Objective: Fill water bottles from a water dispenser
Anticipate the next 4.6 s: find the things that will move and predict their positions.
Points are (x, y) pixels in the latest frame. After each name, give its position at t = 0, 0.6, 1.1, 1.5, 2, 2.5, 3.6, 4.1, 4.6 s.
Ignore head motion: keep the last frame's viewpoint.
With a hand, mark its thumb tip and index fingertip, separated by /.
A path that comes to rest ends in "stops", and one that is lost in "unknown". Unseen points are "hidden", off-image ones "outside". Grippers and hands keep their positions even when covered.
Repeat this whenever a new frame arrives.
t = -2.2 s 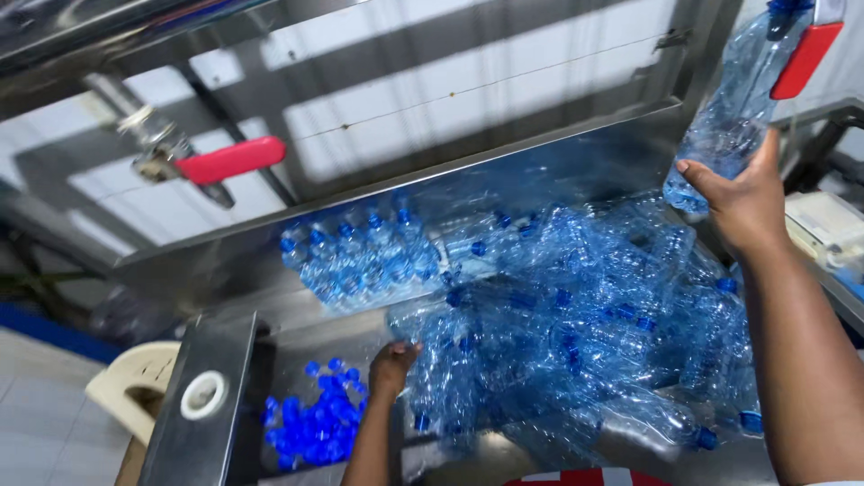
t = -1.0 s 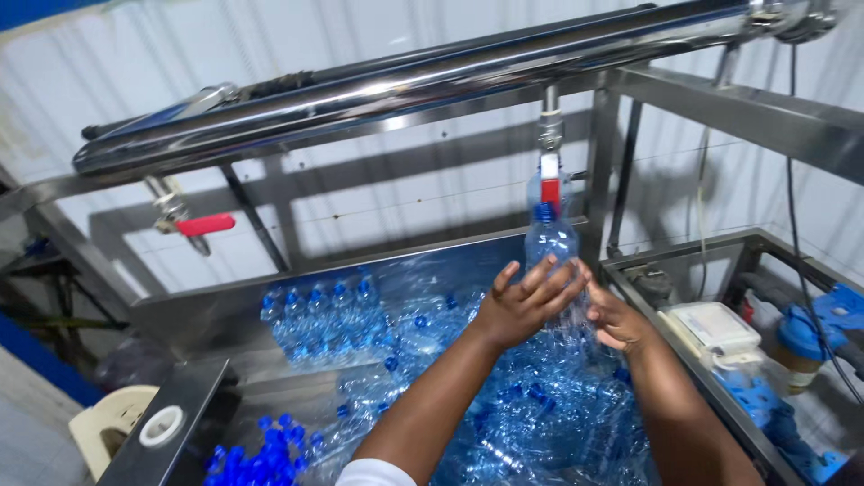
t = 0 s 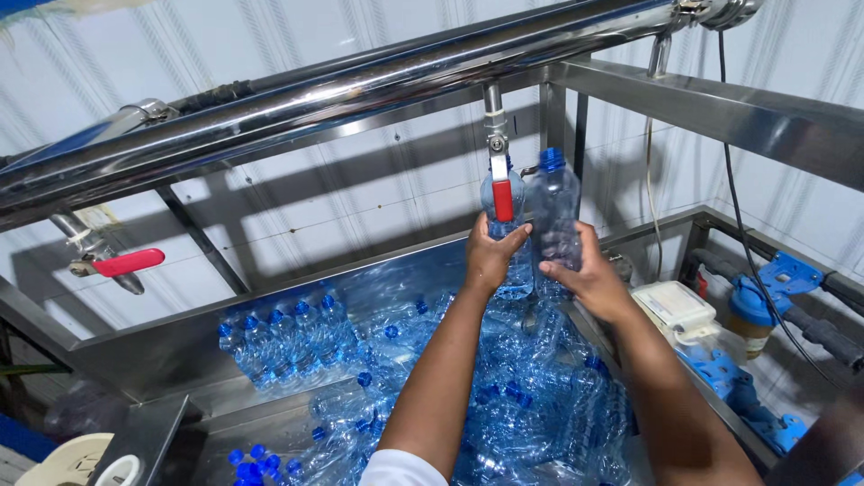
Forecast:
clear blue plastic bottle: (508, 232) (506, 232) (504, 228) (505, 230) (503, 229) (491, 250) (233, 364) (226, 366) (226, 366)
clear blue plastic bottle: (555, 219) (549, 218) (548, 220) (551, 222) (552, 225) (553, 233) (582, 252) (548, 253) (540, 242)
left hand: (531, 226)/(507, 216) (530, 226)/(510, 215) (531, 227)/(509, 217) (532, 229)/(509, 218) (533, 230)/(510, 217) (519, 261)/(495, 250) (216, 367)/(229, 356) (261, 398)/(259, 395) (325, 462)/(312, 436)
right hand: (545, 267)/(566, 225) (522, 270)/(556, 231) (527, 271)/(559, 233) (527, 272)/(560, 233) (526, 275)/(563, 234) (542, 280)/(575, 236) (558, 247)/(566, 245) (529, 246)/(547, 236) (516, 253)/(547, 234)

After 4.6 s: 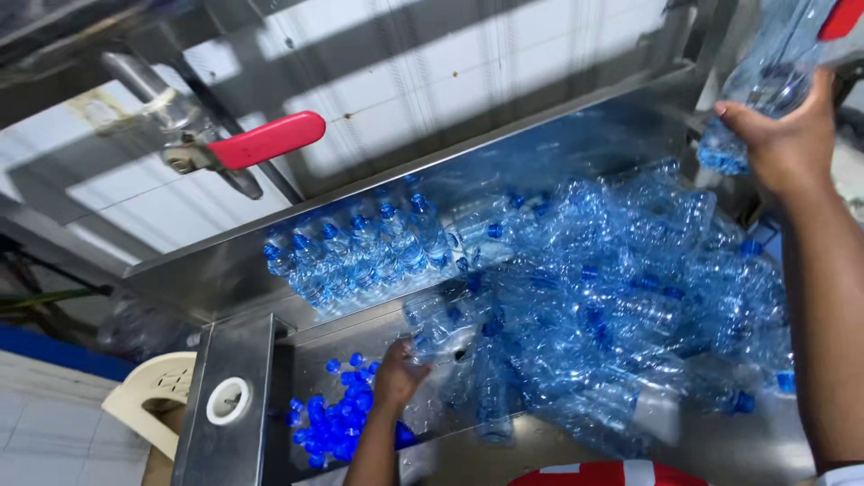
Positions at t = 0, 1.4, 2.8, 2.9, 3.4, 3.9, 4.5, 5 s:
clear blue plastic bottle: (765, 84) (817, 38) (825, 47) (828, 47) (830, 50) (822, 52) (790, 74) (457, 232)
clear blue plastic bottle: (443, 337) (824, 47) (824, 41) (823, 42) (819, 47) (813, 49) (802, 61) (749, 64)
left hand: (431, 364)/(409, 341) (827, 50)/(758, 41) (825, 52)/(761, 45) (823, 54)/(760, 46) (826, 56)/(762, 48) (819, 57)/(753, 49) (789, 67)/(739, 65) (465, 236)/(443, 237)
right hand: (716, 104)/(780, 69) (800, 146)/(792, 94) (781, 137)/(814, 72) (782, 138)/(813, 73) (784, 140)/(808, 77) (780, 141)/(808, 77) (777, 137)/(835, 72) (705, 102)/(747, 59)

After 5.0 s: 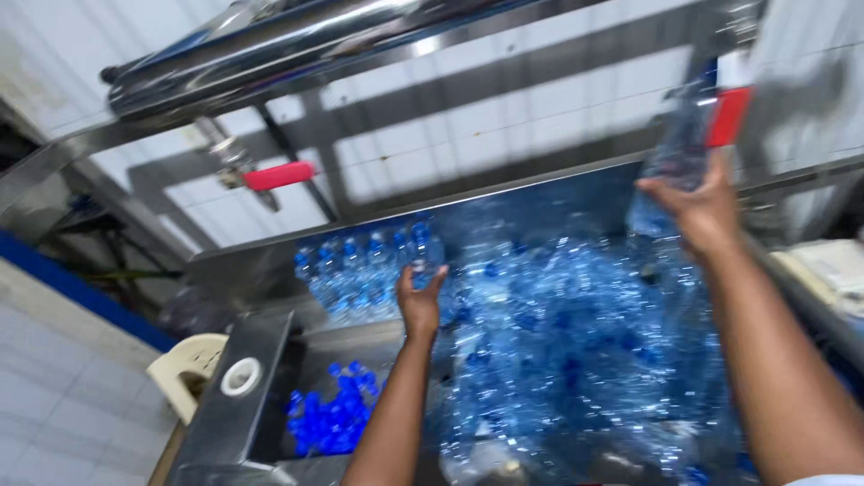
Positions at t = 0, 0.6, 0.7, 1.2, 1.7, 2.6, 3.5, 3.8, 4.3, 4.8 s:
clear blue plastic bottle: (425, 259) (328, 294) (326, 286) (327, 298) stops
clear blue plastic bottle: (679, 155) (745, 186) (745, 182) (718, 179) (696, 157) (679, 163) (667, 166) stops
clear blue plastic bottle: hidden hidden hidden hidden (491, 356) (778, 168) (762, 135) (760, 140) stops
left hand: (445, 267)/(428, 265) (317, 298)/(322, 291) (323, 293)/(325, 287) (372, 332)/(375, 328) (511, 412)/(502, 362) (729, 247)/(673, 191) (720, 153)/(668, 139) (722, 155)/(670, 142) stops
right hand: (641, 182)/(682, 151) (712, 180)/(715, 188) (712, 180)/(720, 183) (677, 179)/(720, 154) (650, 185)/(710, 158) (740, 237)/(696, 208) (725, 208)/(754, 168) (699, 219)/(752, 168) stops

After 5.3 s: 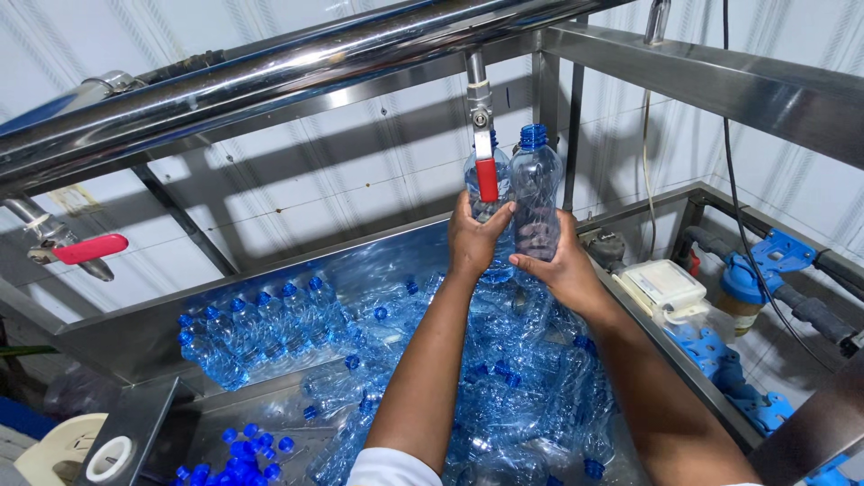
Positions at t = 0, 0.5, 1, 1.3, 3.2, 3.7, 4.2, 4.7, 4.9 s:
clear blue plastic bottle: (490, 209) (487, 208) (474, 217) (400, 265) (243, 347) stops
clear blue plastic bottle: (536, 194) (533, 195) (536, 206) (516, 202) hidden hidden (561, 241) (517, 213) (513, 204)
clear blue plastic bottle: hidden hidden hidden hidden (352, 443) (352, 443) (352, 443) (352, 443) (349, 462)
heap of blue bottle caps: (239, 460) (239, 460) (239, 460) (239, 460) (248, 470) stops
left hand: (515, 204)/(486, 190) (513, 201)/(481, 189) (500, 219)/(474, 208) (420, 273)/(395, 265) (255, 427)/(229, 433) (275, 451)/(284, 438) (335, 407)/(329, 399) (367, 444)/(344, 419) (353, 455)/(340, 454)
right hand: (503, 256)/(540, 212) (501, 260)/(538, 210) (528, 254)/(556, 207) (495, 243)/(527, 209) unknown

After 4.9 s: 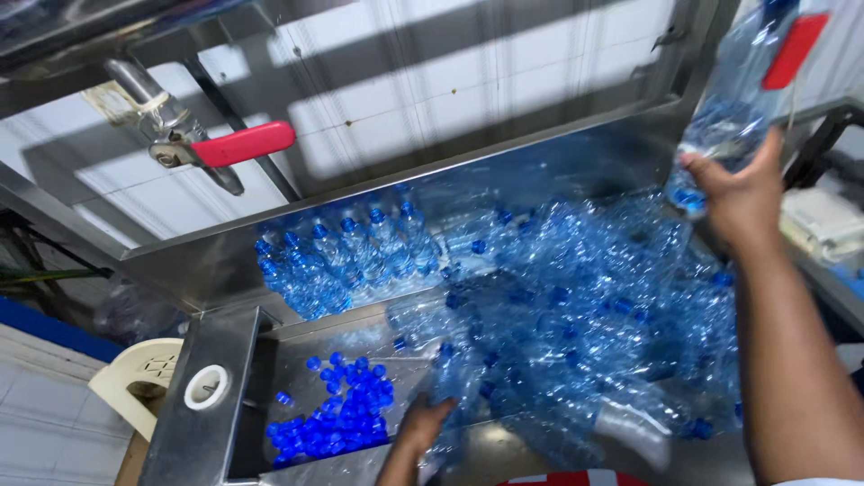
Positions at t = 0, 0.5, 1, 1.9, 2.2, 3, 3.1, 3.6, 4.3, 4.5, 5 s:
clear blue plastic bottle: (729, 115) (700, 115) (725, 110) (687, 123) (694, 122) (555, 215) (483, 236) (355, 274) (344, 271) (346, 281) (346, 281)
clear blue plastic bottle: (450, 402) (528, 290) (787, 114) (788, 109) (775, 111) (730, 118) (717, 114) (742, 108) (734, 117) (732, 117) (727, 115)
left hand: (455, 396)/(432, 393) (557, 327)/(503, 279) (831, 182)/(731, 103) (756, 112)/(707, 98) (765, 113)/(713, 105) (588, 228)/(551, 214) (519, 251)/(489, 244) (344, 283)/(339, 285) (354, 286)/(335, 287) (390, 265)/(375, 271) (441, 226)/(421, 232)
right hand: (684, 153)/(741, 119) (679, 159)/(715, 124) (748, 207)/(717, 173) (745, 190)/(759, 136) (735, 184)/(770, 128) (694, 173)/(743, 122) (678, 168)/(711, 121) (692, 150)/(751, 106) (688, 161)/(741, 118) (680, 168)/(733, 126) (672, 170)/(729, 129)

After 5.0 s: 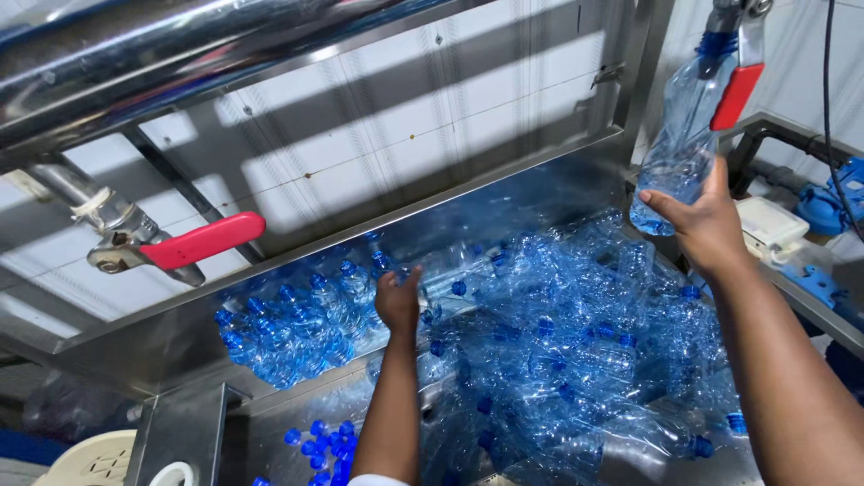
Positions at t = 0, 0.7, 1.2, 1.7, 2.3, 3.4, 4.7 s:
clear blue plastic bottle: (686, 138) (665, 139) (688, 144) (681, 145) (655, 144) (683, 148) (609, 182)
clear blue plastic bottle: (439, 274) (747, 157) (771, 136) (762, 137) (730, 137) (761, 140) (700, 146)
left hand: (417, 266)/(397, 274) (677, 261)/(634, 236) (576, 262)/(573, 239) (473, 316)/(485, 301) (707, 374)/(663, 348) (544, 335)/(525, 289) (644, 203)/(590, 187)
right hand: (643, 192)/(686, 150) (701, 242)/(680, 155) (739, 215)/(707, 165) (726, 216)/(694, 173) (714, 224)/(672, 167) (736, 226)/(698, 179) (684, 206)/(713, 146)

